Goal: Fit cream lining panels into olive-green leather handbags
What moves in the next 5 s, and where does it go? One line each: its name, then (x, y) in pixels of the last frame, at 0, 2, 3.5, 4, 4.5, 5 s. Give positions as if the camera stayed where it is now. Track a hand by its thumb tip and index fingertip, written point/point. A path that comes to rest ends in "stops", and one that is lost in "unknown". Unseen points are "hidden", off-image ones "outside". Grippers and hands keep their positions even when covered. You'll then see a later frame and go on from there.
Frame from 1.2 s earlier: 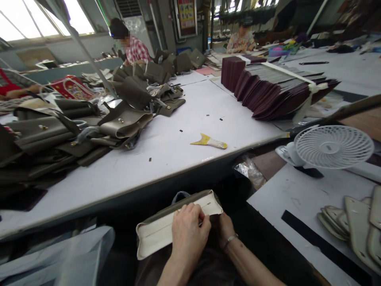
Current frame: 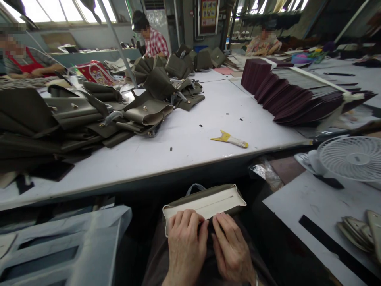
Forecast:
olive-green handbag with cream lining panel: (204, 207) (202, 208) (207, 205) (214, 199) (225, 198) (207, 207)
yellow notched scraper tool: (229, 139) (229, 139) (229, 139) (229, 139) (227, 137) (268, 226)
left hand: (203, 221)/(205, 226) (204, 271)/(207, 235) (262, 183)/(245, 204) (259, 194)/(245, 206) (235, 207)/(251, 208) (238, 204)/(254, 206)
right hand: (220, 238)/(214, 219) (184, 239)/(174, 229) (240, 220)/(220, 206) (246, 168)/(244, 172) (235, 139)/(234, 140) (271, 219)/(272, 226)

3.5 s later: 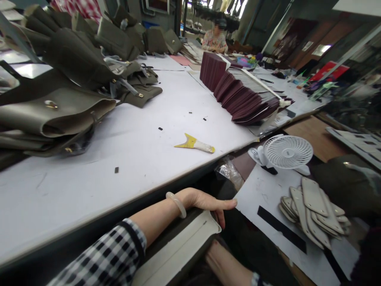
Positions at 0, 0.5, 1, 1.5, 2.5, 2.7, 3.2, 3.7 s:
olive-green handbag with cream lining panel: (177, 253) (186, 239) (199, 230) (178, 253) (180, 248) stops
yellow notched scraper tool: (194, 144) (194, 144) (193, 142) (242, 240) (224, 247) (223, 247) (222, 246) (219, 240)
left hand: (236, 202)/(222, 232) (235, 220)/(221, 233) (213, 243)/(226, 229) (216, 237)/(228, 224) (218, 230)/(225, 205) (218, 230)/(225, 205) (216, 229)/(222, 202) (215, 223)/(224, 199)
right hand: (219, 259)/(195, 247) (216, 181)/(214, 183) (203, 146)/(201, 147) (247, 241)/(247, 246) (224, 235)/(223, 248) (223, 235)/(223, 248) (220, 233)/(221, 247) (216, 228)/(218, 241)

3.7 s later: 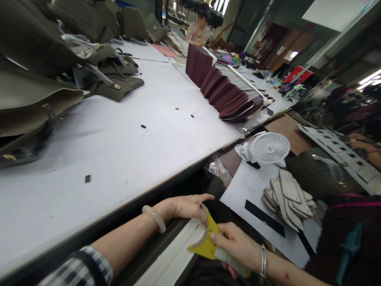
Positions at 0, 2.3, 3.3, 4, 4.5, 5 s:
olive-green handbag with cream lining panel: (171, 258) (172, 278) (170, 280) (173, 270) (174, 263) (173, 266)
yellow notched scraper tool: (211, 242) hidden (191, 199) (215, 203) (212, 208) (211, 210)
left hand: (208, 228)/(215, 199) (199, 231)/(203, 213) (210, 245)/(202, 216) (205, 230)/(197, 205) (200, 220)/(194, 209) (201, 220)/(197, 209)

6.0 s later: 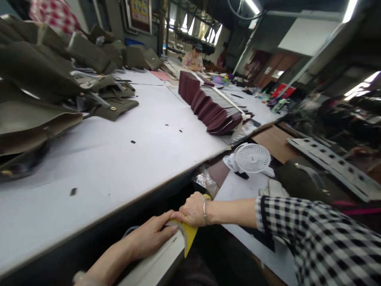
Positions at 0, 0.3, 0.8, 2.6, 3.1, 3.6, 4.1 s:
olive-green handbag with cream lining panel: (156, 265) (159, 263) (141, 285) hidden hidden (161, 271) outside
yellow notched scraper tool: (189, 230) (188, 239) (186, 253) hidden hidden (202, 223) (185, 213)
left hand: (179, 226)/(183, 226) (181, 230)/(186, 230) (180, 213)/(185, 226) unknown
right hand: (172, 218)/(186, 217) (172, 221)/(186, 223) (177, 231)/(188, 238) unknown

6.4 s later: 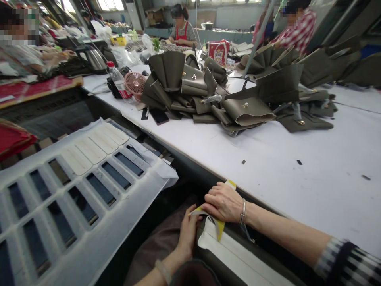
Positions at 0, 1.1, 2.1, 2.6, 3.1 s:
olive-green handbag with cream lining panel: hidden (240, 258) (250, 272) (257, 279) (255, 273)
yellow notched scraper tool: (217, 220) (221, 221) (226, 239) (251, 252) (228, 208)
right hand: (201, 207)/(211, 206) (202, 212)/(212, 209) (211, 221)/(219, 224) (234, 224)/(243, 234) (218, 222)/(215, 203)

